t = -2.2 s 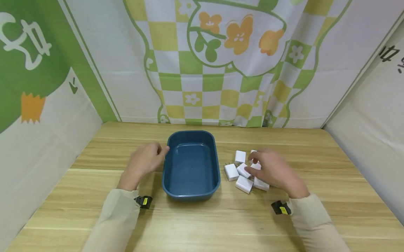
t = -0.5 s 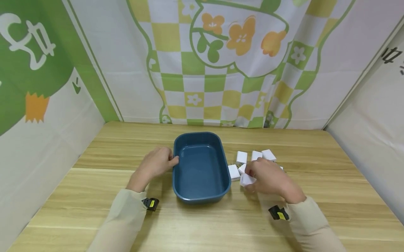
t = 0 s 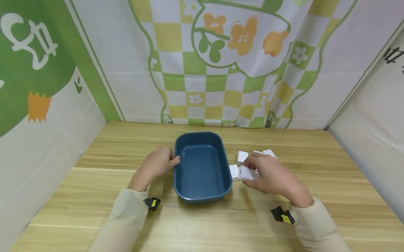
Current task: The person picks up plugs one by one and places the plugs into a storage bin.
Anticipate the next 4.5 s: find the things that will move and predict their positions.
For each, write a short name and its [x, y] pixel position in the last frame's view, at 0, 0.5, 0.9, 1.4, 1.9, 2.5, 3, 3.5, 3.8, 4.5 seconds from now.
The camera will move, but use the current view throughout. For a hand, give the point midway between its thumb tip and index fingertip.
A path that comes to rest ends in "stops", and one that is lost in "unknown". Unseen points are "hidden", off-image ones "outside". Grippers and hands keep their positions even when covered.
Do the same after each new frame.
white charger plug: [247, 173] [225, 171] [207, 176] [198, 183] [193, 187] stops
right hand: [238, 174] [216, 171] [199, 176] [191, 183] [186, 188] [186, 189] [183, 189] [187, 183] [196, 178] [225, 157]

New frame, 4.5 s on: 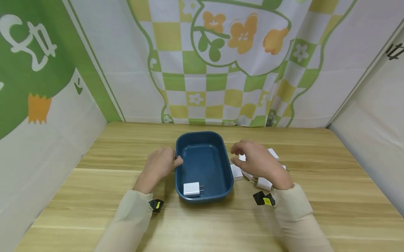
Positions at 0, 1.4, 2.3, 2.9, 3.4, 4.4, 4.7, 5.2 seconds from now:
white charger plug: [236, 172] [237, 172] [237, 176] [237, 175] [241, 167] [240, 160] [233, 162] [220, 166]
right hand: [226, 157] [231, 170] [230, 180] [230, 176] [234, 169] [230, 161] [224, 163] [212, 166]

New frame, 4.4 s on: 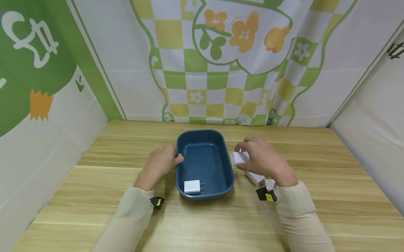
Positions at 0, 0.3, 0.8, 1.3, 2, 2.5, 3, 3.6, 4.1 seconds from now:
white charger plug: [241, 158] [233, 160] [221, 163] [213, 167] [196, 169] [193, 171] [192, 171] [191, 173] [191, 176]
right hand: [230, 159] [224, 161] [212, 164] [204, 168] [187, 168] [186, 171] [186, 172] [186, 174] [186, 178]

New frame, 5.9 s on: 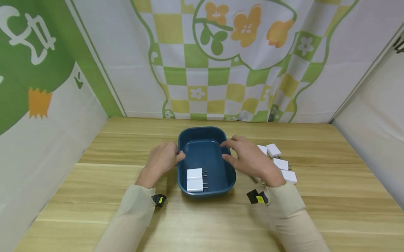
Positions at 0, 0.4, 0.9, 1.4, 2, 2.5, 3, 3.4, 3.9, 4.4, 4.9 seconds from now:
white charger plug: [246, 152] [246, 152] [244, 155] [245, 157] [245, 159] [245, 152] [244, 146] [237, 143] [214, 156] [212, 163] [216, 175]
right hand: [216, 151] [234, 146] [236, 155] [238, 157] [238, 158] [238, 152] [236, 145] [229, 143] [206, 155] [204, 163] [209, 175]

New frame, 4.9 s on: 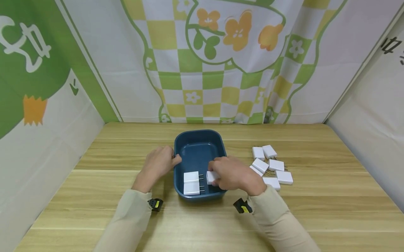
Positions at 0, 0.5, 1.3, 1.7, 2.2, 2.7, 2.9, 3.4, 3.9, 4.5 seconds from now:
white charger plug: [212, 177] [212, 185] stops
white charger plug: [256, 171] [256, 171] [256, 171] [256, 171] [256, 171] [256, 171] [256, 171] [256, 171] [254, 174] [249, 175]
right hand: [205, 177] [208, 186] [207, 188] [206, 187] [213, 165] [233, 160] [237, 162] [243, 166] [246, 173] [244, 175]

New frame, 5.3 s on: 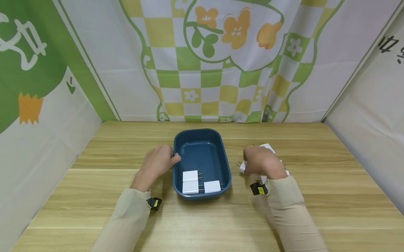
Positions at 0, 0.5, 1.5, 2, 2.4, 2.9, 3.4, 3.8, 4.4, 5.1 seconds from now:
white charger plug: [245, 167] [244, 158] [213, 168] [212, 173] [210, 175] [210, 176] [210, 176] [211, 177] [214, 177] [214, 177]
right hand: [242, 169] [237, 158] [205, 167] [206, 173] [206, 174] [206, 176] [206, 177] [204, 172] [223, 160] [247, 158]

